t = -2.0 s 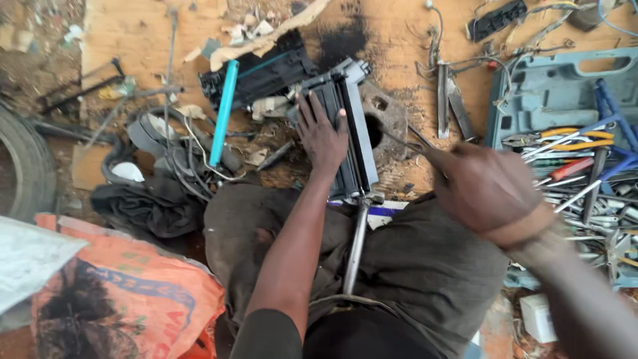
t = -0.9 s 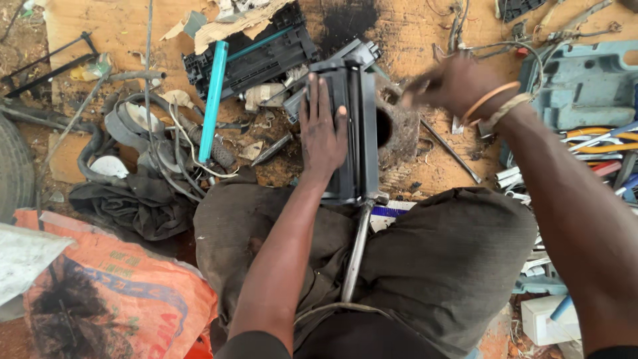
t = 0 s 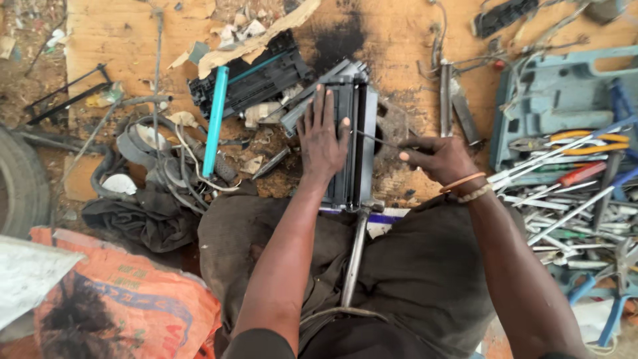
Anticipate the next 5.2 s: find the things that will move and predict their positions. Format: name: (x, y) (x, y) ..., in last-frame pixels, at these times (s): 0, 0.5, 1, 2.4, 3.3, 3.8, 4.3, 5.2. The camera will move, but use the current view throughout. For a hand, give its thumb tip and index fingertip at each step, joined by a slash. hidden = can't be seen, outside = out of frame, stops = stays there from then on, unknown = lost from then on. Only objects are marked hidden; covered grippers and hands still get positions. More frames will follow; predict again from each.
black and grey toner cartridge: (346, 145) (343, 147) (340, 139) (340, 139) (340, 139) (343, 140) (340, 138) outside
green-handled screwdriver: (395, 146) (387, 165) (393, 172) (422, 150) stops
orange woven sack: (122, 299) (122, 299) (122, 299) (122, 299) (116, 322) (125, 319) stops
left hand: (345, 119)/(328, 91) (340, 121)/(324, 94) (355, 126)/(334, 101) outside outside (343, 184)/(300, 156) (340, 174)/(314, 149) outside
right hand: (400, 157)/(401, 148) (398, 181)/(401, 170) (396, 184)/(395, 166) (434, 142)/(437, 129) (435, 155)/(437, 143) (430, 156)/(437, 141) (420, 156)/(419, 149) (402, 135)/(405, 128)

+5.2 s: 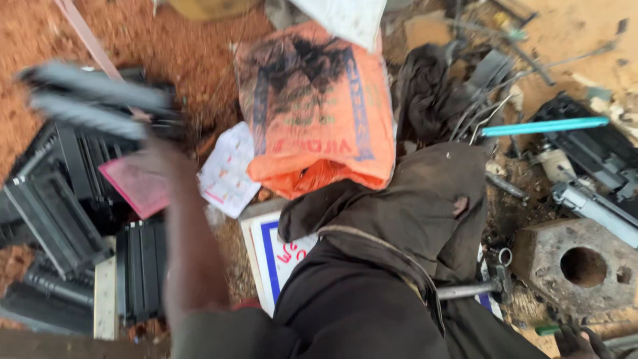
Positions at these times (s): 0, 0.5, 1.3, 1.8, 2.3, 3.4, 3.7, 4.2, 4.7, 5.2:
teal drum roller: (544, 127) (544, 127) (565, 132) (586, 235) (529, 197) (514, 204) (511, 204) (516, 200) stops
metal hammer: (469, 289) (469, 289) (469, 289) (469, 289) (455, 289) (575, 310) (637, 330) (533, 293) (550, 296) (580, 335)
left hand: (138, 114)/(125, 120) (244, 81)/(229, 78) (524, 147)/(528, 135) (540, 222)/(566, 211) (543, 228)/(539, 213) (527, 212)/(518, 206) (526, 213)/(516, 204) (532, 212)/(527, 202) (526, 214)/(523, 203) (526, 203)/(523, 203)
right hand: (581, 303)/(586, 304) (571, 332)/(577, 330) (558, 332)/(560, 328) (567, 267)/(600, 267) (405, 286)/(438, 285) (517, 301)/(530, 314) (561, 325)/(570, 334) (497, 302)/(506, 312) (510, 301)/(525, 311) (525, 328)/(531, 334)

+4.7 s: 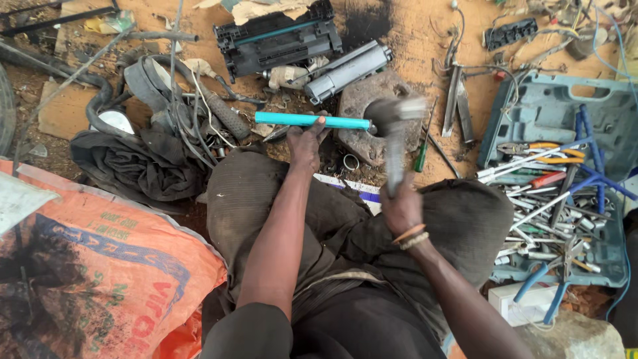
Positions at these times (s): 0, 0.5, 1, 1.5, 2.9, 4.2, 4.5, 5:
teal drum roller: (312, 121) (311, 120) (317, 127) (310, 131) (381, 144) hidden hidden hidden
metal hammer: (395, 155) (428, 169) (415, 190) (384, 163) (397, 203) stops
left hand: (323, 118)/(313, 112) (313, 113)/(312, 111) (317, 134)/(325, 117) (310, 141)/(320, 123) (370, 161)/(371, 143) (212, 88)/(208, 87) (321, 105)/(305, 77) (316, 88)/(305, 83)
right hand: (386, 184)/(399, 177) (407, 204)/(414, 199) (408, 205)/(404, 210) (375, 184)/(386, 183) (396, 191)/(422, 170) (482, 211)/(450, 211) (476, 216)/(449, 202) (470, 214)/(446, 201)

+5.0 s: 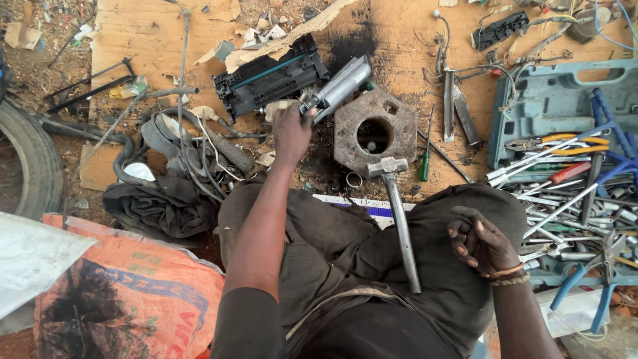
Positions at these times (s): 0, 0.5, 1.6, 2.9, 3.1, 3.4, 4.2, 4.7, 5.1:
light grey cartridge section: (339, 88) (351, 104) (137, 187) hidden hidden hidden hidden hidden hidden
thin metal blade strip: hidden (329, 83) (329, 83) (329, 83) (329, 83) (334, 69) hidden hidden hidden
left hand: (312, 114)/(303, 111) (301, 135)/(299, 123) (145, 248)/(162, 242) (250, 92)/(208, 97) (306, 121)/(296, 104) (297, 108)/(300, 94) (131, 301)/(108, 292) (254, 116)/(242, 74) (242, 92)/(235, 81)
right hand: (482, 222)/(456, 210) (471, 213)/(451, 202) (432, 163)/(422, 154) (434, 175)/(421, 169) (428, 176)/(415, 170) (426, 176)/(414, 169) (416, 170)/(406, 166) (427, 179)/(417, 171) (424, 178)/(413, 171)

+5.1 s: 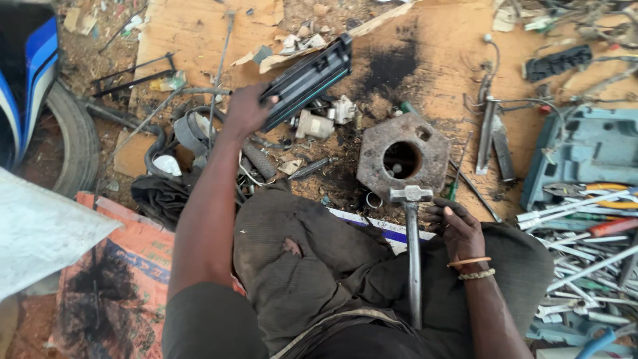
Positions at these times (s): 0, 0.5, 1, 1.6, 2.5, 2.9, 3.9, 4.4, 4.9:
green-handled screwdriver: (458, 175) (458, 175) (458, 175) (460, 172) (433, 159) (459, 166) (423, 263) (476, 236) (464, 225)
metal hammer: (413, 251) (413, 251) (413, 251) (413, 251) (413, 251) (413, 251) (405, 285) stops
black toner cartridge with teal drum: (302, 82) (359, 111) (379, 128) (377, 127) (380, 130) (383, 131) (371, 161) (372, 162) (376, 169)
left hand: (276, 100)/(270, 88) (326, 140)/(326, 135) (387, 176)/(378, 143) (391, 177)/(382, 153) (382, 163)/(370, 122) (373, 185)/(405, 161) (420, 157)/(413, 142) (432, 170)/(422, 150) (436, 159)/(424, 142)
right hand: (448, 211)/(438, 201) (423, 209)/(420, 201) (420, 206)/(429, 202) (445, 194)/(457, 177) (429, 168)/(434, 162) (455, 180)/(464, 175) (404, 276)/(420, 273) (468, 258)/(473, 238) (467, 251)/(464, 228)

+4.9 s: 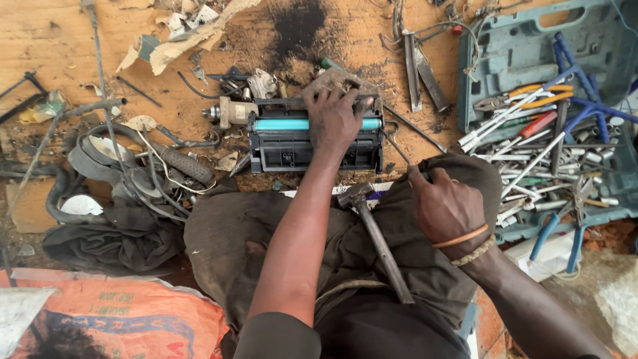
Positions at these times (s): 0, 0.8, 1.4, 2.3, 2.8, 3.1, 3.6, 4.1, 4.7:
green-handled screwdriver: (410, 164) (397, 161) (420, 143) (414, 112) (411, 95) (433, 106) (422, 134) (390, 104) (392, 168)
black toner cartridge with teal drum: (316, 135) (324, 147) (326, 151) (324, 150) (326, 153) (323, 153) (323, 150) (323, 150) (319, 156)
left hand: (369, 107)/(354, 93) (365, 104)/(352, 97) (365, 115)/(352, 100) (364, 116)/(352, 101) (363, 122)/(351, 105) (361, 117)/(348, 104) (358, 111)/(347, 101) (357, 110)/(345, 101) (349, 105)/(335, 99)
right hand: (420, 186)/(412, 165) (406, 192)/(405, 162) (432, 174)/(433, 160) (399, 125)/(419, 124) (420, 95)/(431, 94) (446, 114)/(440, 107) (444, 148)/(425, 132) (402, 99)/(418, 101) (405, 198)/(396, 165)

